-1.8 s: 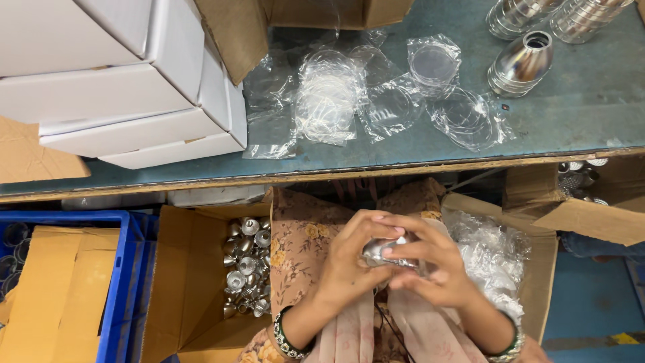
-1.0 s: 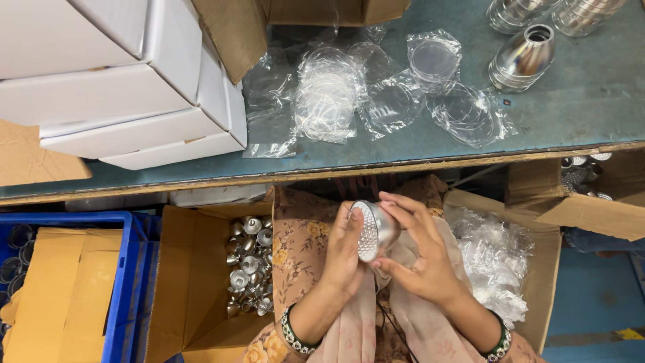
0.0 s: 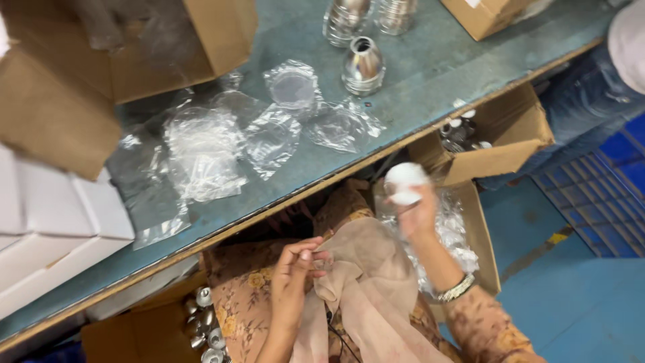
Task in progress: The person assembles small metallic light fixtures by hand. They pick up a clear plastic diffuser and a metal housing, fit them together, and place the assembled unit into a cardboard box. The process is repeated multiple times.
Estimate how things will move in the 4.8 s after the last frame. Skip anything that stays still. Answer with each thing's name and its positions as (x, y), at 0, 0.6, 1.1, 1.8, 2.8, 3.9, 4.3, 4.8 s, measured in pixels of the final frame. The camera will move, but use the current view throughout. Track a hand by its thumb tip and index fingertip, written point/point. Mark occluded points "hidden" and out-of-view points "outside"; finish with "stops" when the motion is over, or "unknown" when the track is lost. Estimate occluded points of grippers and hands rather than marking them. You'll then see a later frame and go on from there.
silver cone reflector: (363, 58) (363, 58) (363, 58) (416, 33) (394, 69) (341, 157) (331, 204) (323, 218)
clear plastic diffuser disc: hidden hidden hidden hidden hidden (321, 237) (308, 237) (314, 225)
left hand: (304, 251)/(316, 248) (318, 255)/(319, 251) (325, 233)/(320, 219) (294, 248)/(291, 236) (328, 140)/(340, 81) (343, 260)/(326, 203) (334, 256)/(306, 205) (336, 258)/(311, 212)
right hand: (416, 181)/(411, 165) (443, 133)/(457, 118) (434, 109)/(436, 102) (400, 43)/(416, 17) (409, 62)/(392, 49) (355, 170)/(354, 129) (355, 205)/(336, 175) (338, 224)/(329, 188)

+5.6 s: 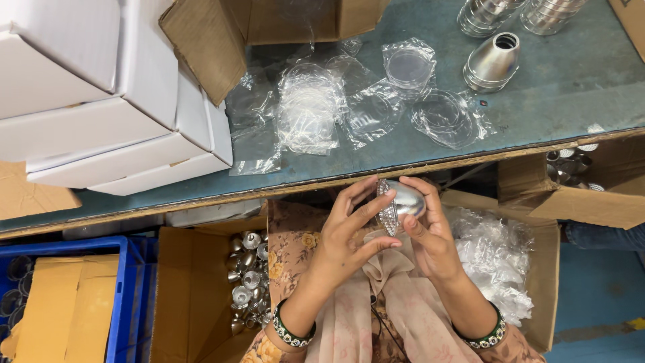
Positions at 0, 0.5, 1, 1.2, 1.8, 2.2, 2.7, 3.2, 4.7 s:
silver cone reflector: (400, 204) (395, 207) (389, 214) (404, 214) (405, 222) (395, 219) (405, 230) (473, 214) hidden
clear plastic diffuser disc: (385, 208) (382, 212) (389, 219) (404, 220) (405, 236) (400, 231) (408, 243) (468, 213) hidden
left hand: (398, 246)/(393, 196) (397, 249)/(390, 198) (400, 241)/(394, 196) (400, 245)/(378, 189) (397, 244)/(394, 201) (397, 237)/(388, 205) (407, 252)/(409, 224) (396, 255)/(386, 212) (359, 270)/(360, 246)
right hand: (406, 217)/(406, 182) (402, 218)/(399, 184) (392, 219)/(396, 183) (414, 223)/(404, 183) (409, 237)/(413, 223) (434, 215)/(425, 209) (413, 249)/(417, 228) (488, 196)/(471, 192) (484, 71)/(500, 51)

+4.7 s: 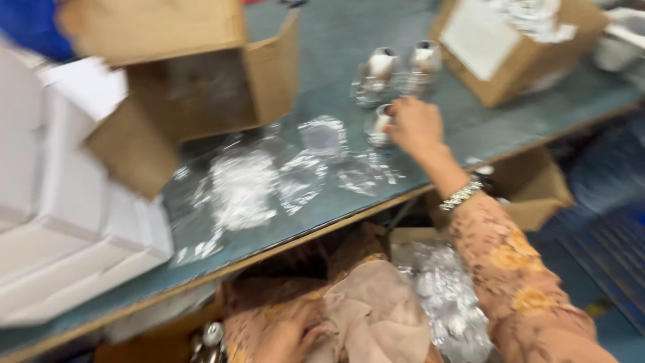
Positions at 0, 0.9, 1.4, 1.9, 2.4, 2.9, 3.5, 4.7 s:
silver cone reflector: (383, 121) (430, 120) (425, 122) (424, 123) (423, 122) (426, 122) (424, 122) (368, 198)
left hand: (324, 330)/(321, 303) (362, 200)/(361, 160) (361, 194)/(362, 150) (365, 165)/(347, 128) (366, 196)/(377, 153) (365, 191)/(366, 154) (364, 192)/(367, 157) (343, 266)/(343, 247)
right hand: (385, 129)/(391, 113) (437, 113)/(439, 121) (424, 122)/(429, 128) (425, 120)/(428, 129) (426, 121)/(430, 129) (429, 122)/(433, 128) (427, 123)/(432, 128) (401, 209)/(381, 210)

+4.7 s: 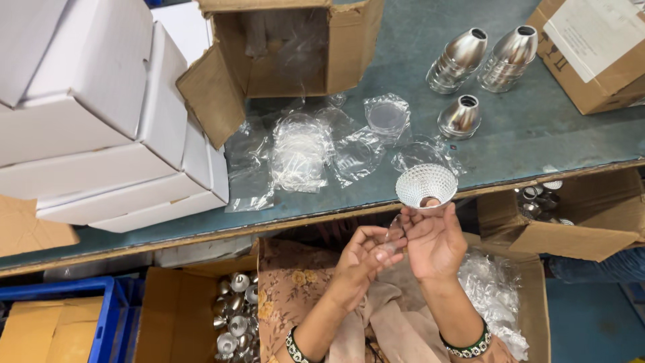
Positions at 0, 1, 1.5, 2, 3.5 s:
silver cone reflector: (426, 189) (398, 245) (397, 250) (396, 250) (400, 270)
clear plastic diffuser disc: (393, 234) (383, 248) (382, 253) (382, 253) (401, 276)
left hand: (384, 251)/(386, 232) (392, 283)/(383, 232) (393, 290)/(386, 238) (393, 292)/(387, 239) (390, 283)/(386, 249)
right hand: (456, 207)/(433, 203) (410, 260)/(416, 257) (410, 265)/(416, 262) (411, 265)/(415, 262) (403, 272)/(400, 256)

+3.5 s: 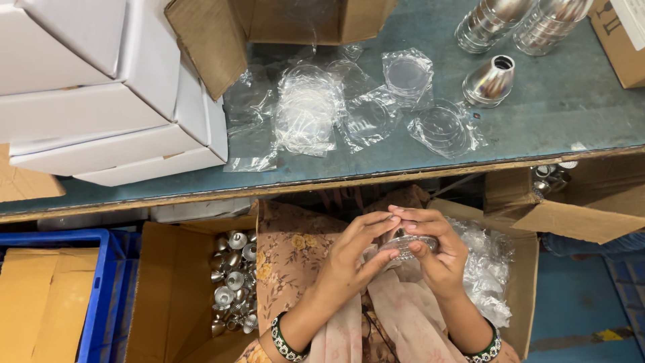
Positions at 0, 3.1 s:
left hand: (396, 256)/(395, 221) (454, 143)/(467, 108)
right hand: (410, 246)/(408, 229) (566, 172)/(575, 168)

